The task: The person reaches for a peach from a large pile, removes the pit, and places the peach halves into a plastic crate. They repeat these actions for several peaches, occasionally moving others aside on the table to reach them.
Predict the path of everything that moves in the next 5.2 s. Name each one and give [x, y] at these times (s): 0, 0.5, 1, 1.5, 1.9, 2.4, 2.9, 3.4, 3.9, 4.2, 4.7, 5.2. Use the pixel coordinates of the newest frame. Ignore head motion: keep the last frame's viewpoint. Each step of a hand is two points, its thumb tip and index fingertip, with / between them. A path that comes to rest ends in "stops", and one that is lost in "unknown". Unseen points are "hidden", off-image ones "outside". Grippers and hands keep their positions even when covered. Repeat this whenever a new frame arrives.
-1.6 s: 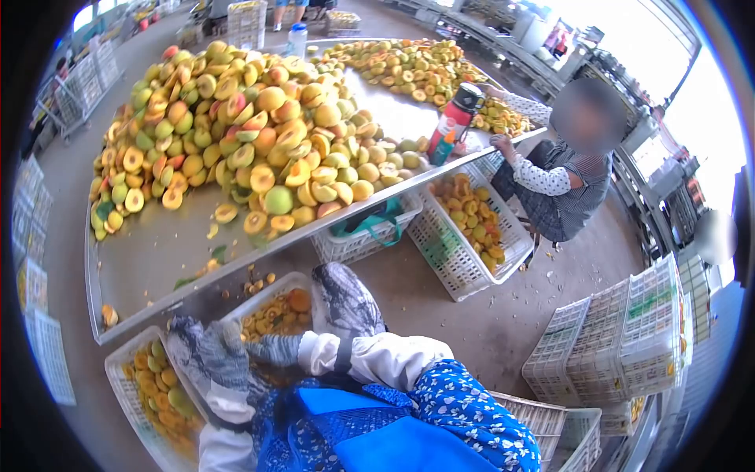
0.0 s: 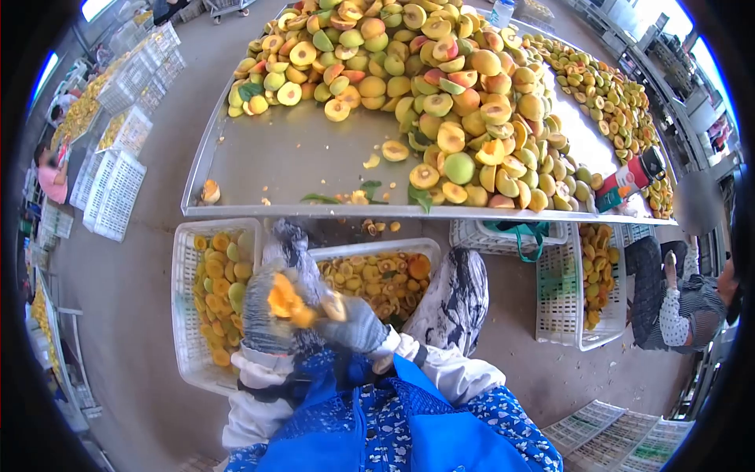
small metal pitting knife: [334, 307] [355, 253] [351, 307] [385, 258] [363, 231] [358, 264] [351, 273] [358, 280] [362, 289] [347, 290] [358, 307] [383, 290]
yellow peach half: [287, 300] [352, 249] hidden hidden hidden hidden hidden hidden hidden hidden hidden hidden
yellow peach half: [337, 110] [337, 110] [337, 110] [348, 98] [304, 158] [336, 256] [344, 264] [363, 268] [366, 279] [350, 273] hidden hidden
yellow peach half: [395, 151] [395, 151] [395, 151] [395, 151] [395, 151] [395, 151] [395, 151] [395, 151] [395, 151] [395, 151] [395, 151] [377, 168]
left hand: [265, 287]/[267, 268] [343, 234]/[344, 223] [209, 223]/[205, 213] [359, 108]/[340, 99] [305, 149]/[312, 153] [317, 254]/[326, 240] [336, 260]/[336, 248] [354, 249]/[367, 251] [364, 256]/[372, 263] [345, 270]/[354, 257] [373, 149]/[357, 128] [387, 162]/[386, 158]
right hand: [320, 322]/[320, 315] [344, 272]/[339, 271] [349, 319]/[355, 302] [389, 269]/[378, 261] [367, 254]/[358, 247] [362, 283]/[360, 269] [354, 284]/[363, 287] [362, 301]/[349, 289] [372, 306]/[354, 296] [357, 289]/[346, 297] [363, 308]/[361, 312] [382, 293]/[377, 291]

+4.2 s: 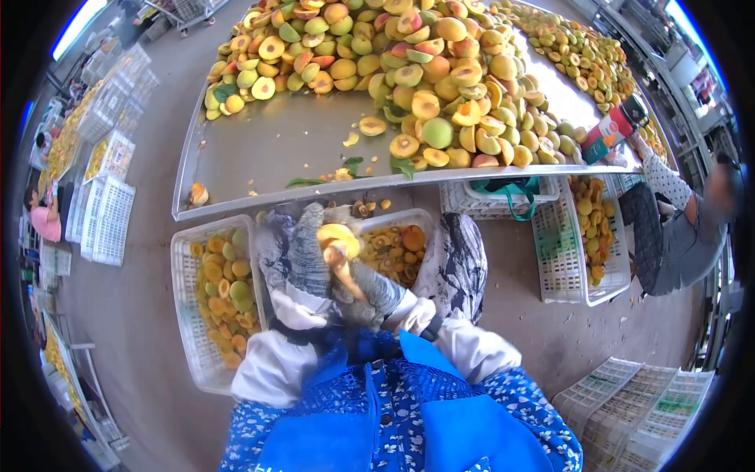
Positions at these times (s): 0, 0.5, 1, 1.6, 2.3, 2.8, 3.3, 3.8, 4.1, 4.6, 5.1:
small metal pitting knife: [340, 264] [357, 285] [378, 262] [344, 242] [352, 257] [350, 266] [348, 276] [358, 297] [365, 292] [377, 284] [342, 240]
yellow peach half: [372, 125] [372, 125] [354, 141] [329, 240] [347, 242] [353, 255] [319, 260] hidden hidden hidden hidden
yellow peach half: [403, 146] [403, 146] [403, 146] [403, 146] [403, 146] [403, 146] [403, 146] [403, 146] [406, 142] [296, 135] [310, 226]
left hand: [331, 237]/[338, 225] [348, 124]/[331, 106] [363, 133]/[362, 132] [314, 248]/[313, 218] [327, 220]/[345, 215] [335, 231]/[353, 246] [292, 235]/[304, 230] [298, 162]/[285, 146] [421, 147]/[398, 131] [309, 119]/[309, 122] [300, 236]/[287, 210]
right hand: [350, 261]/[340, 271] [362, 284]/[361, 290] [377, 264]/[372, 264] [351, 260]/[349, 254] [361, 280]/[347, 254] [364, 283]/[354, 282] [356, 267]/[343, 285] [358, 295]/[359, 303] [373, 288]/[370, 289] [378, 287]/[375, 291] [350, 265]/[344, 252]

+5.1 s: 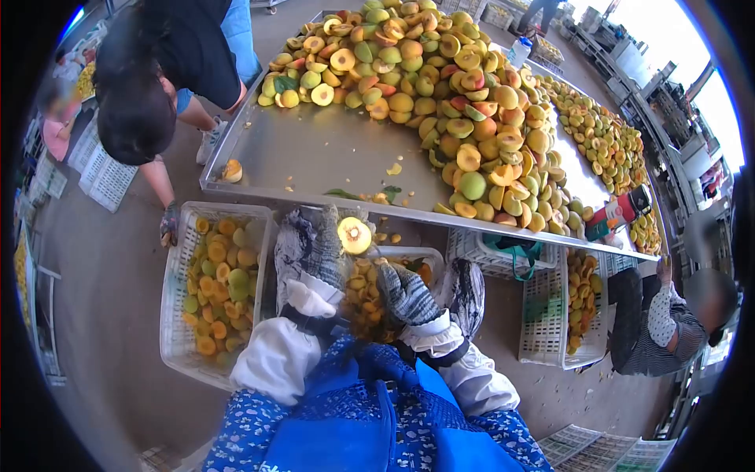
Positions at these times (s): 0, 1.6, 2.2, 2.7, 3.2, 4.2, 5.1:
small metal pitting knife: [379, 256] hidden [395, 286] [372, 299] [381, 291] [371, 238] [389, 268]
yellow peach half: [354, 235] [380, 260] [380, 258] hidden hidden hidden hidden
orange-yellow peach half: [377, 109] [377, 109] [377, 109] [388, 113] [399, 117] [363, 233] [389, 254]
left hand: [345, 241]/[339, 213] [369, 237]/[387, 249] [361, 224]/[381, 238] [404, 117]/[400, 88] [406, 118]/[396, 104] [350, 258]/[339, 228] [393, 252]/[397, 238]
right hand: [381, 280]/[377, 267] [379, 289]/[370, 285] [408, 290]/[384, 300] [370, 296]/[364, 308] [377, 288]/[375, 290] [377, 265]/[373, 235] [393, 282]/[381, 262]

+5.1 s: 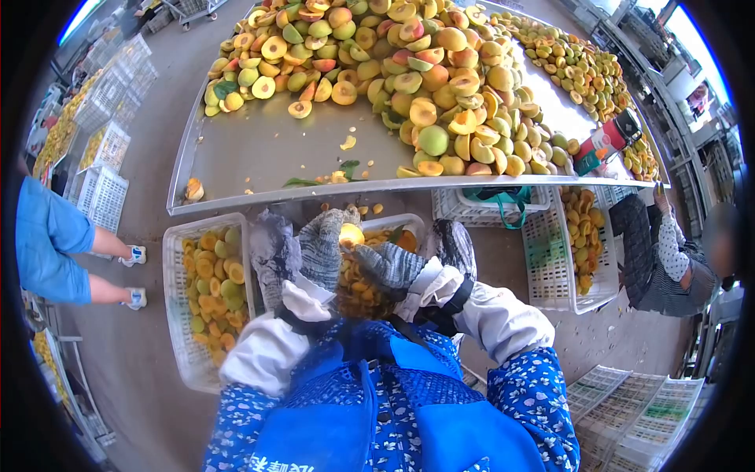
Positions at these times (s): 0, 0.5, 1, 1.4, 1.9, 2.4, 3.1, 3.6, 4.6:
small metal pitting knife: [355, 249] [346, 255] [345, 297] [350, 288] [357, 275] [334, 231] [338, 247] [357, 264] [337, 277]
yellow peach half with red blush: [300, 109] [300, 109] [300, 109] [307, 102] [299, 106] [320, 226] [333, 241] [355, 253] [299, 266]
left hand: [349, 235]/[351, 219] [339, 238]/[331, 210] [201, 251]/[190, 243] [305, 101]/[285, 104] [296, 105]/[303, 106] [309, 254]/[296, 225] [326, 234]/[320, 222] [341, 223]/[364, 244] [272, 270]/[277, 248]
right hand: [364, 263]/[344, 246] [357, 253]/[335, 260] [347, 292]/[345, 292] [351, 263]/[346, 281] [356, 272]/[358, 284] [346, 249]/[338, 237] [344, 263]/[341, 257] [366, 278]/[351, 262] [341, 274]/[334, 294]

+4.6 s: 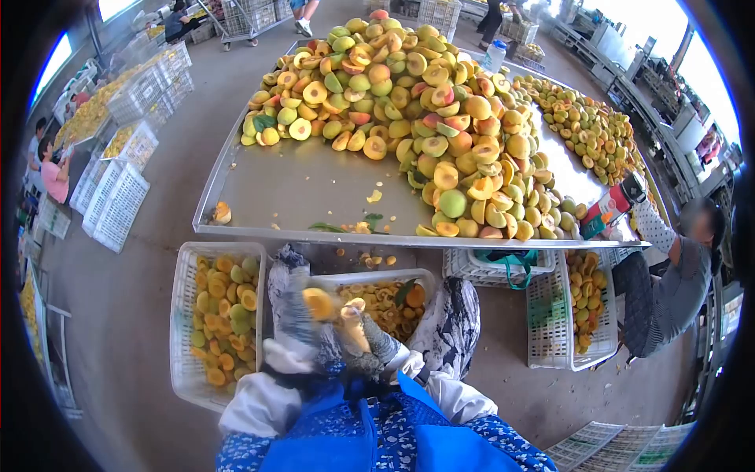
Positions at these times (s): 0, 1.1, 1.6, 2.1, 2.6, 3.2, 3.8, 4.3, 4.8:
small metal pitting knife: [353, 319] [383, 305] [357, 275] [358, 281] [366, 286] [372, 298] [364, 304] [349, 335] [366, 327]
yellow peach half: [375, 147] [373, 172] [343, 268] [353, 275] [363, 279] [376, 284] [371, 295] [252, 286] hidden
left hand: [293, 303]/[298, 284] [380, 151]/[379, 154] [338, 265]/[335, 251] [326, 315]/[344, 265] [350, 285]/[353, 257] [376, 274]/[380, 270] [373, 284]/[383, 284] [246, 277]/[238, 265] [385, 150]/[371, 133]
right hand: [357, 316]/[348, 333] [382, 304]/[373, 312] [369, 295]/[360, 283] [358, 296]/[355, 287] [362, 316]/[364, 284] [369, 321]/[367, 294] [372, 319]/[359, 303] [351, 333]/[354, 334] [363, 323]/[368, 330]

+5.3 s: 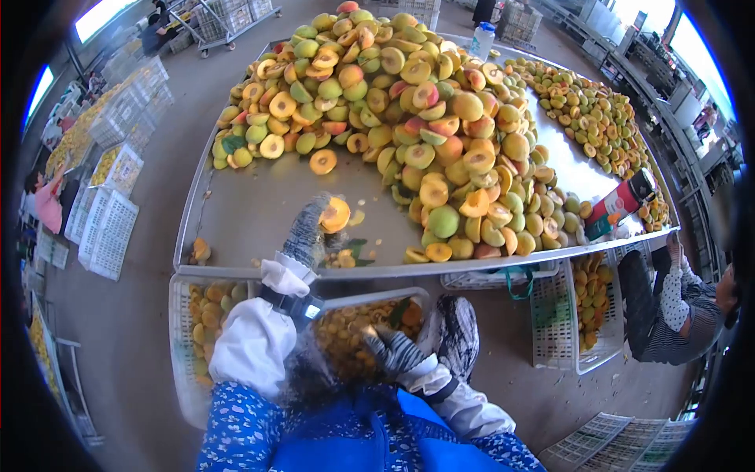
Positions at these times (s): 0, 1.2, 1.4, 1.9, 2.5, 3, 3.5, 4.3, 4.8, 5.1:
small metal pitting knife: [370, 334] [342, 326] [342, 327] [345, 336] [349, 330] [351, 330] [351, 338] [357, 354] [359, 360] [355, 362]
orange peach half: [334, 214] [339, 324] [340, 324] [346, 333] [349, 339] [351, 329] [356, 333] hidden hidden hidden
left hand: [330, 201]/[339, 201] [333, 322]/[332, 305] [332, 320]/[333, 305] [346, 334]/[349, 310] [324, 365]/[324, 318] [344, 326]/[339, 308] [344, 319]/[349, 315] [370, 353]/[377, 344] [234, 337]/[229, 339] [291, 193]/[273, 173]
right hand: [369, 338]/[363, 334] [350, 350]/[344, 321] [351, 354]/[345, 323] [347, 349]/[356, 345] [351, 349]/[346, 329] [353, 353]/[351, 331] [356, 354]/[347, 336] [364, 367]/[351, 364] [352, 360]/[351, 367] [353, 362]/[350, 365]

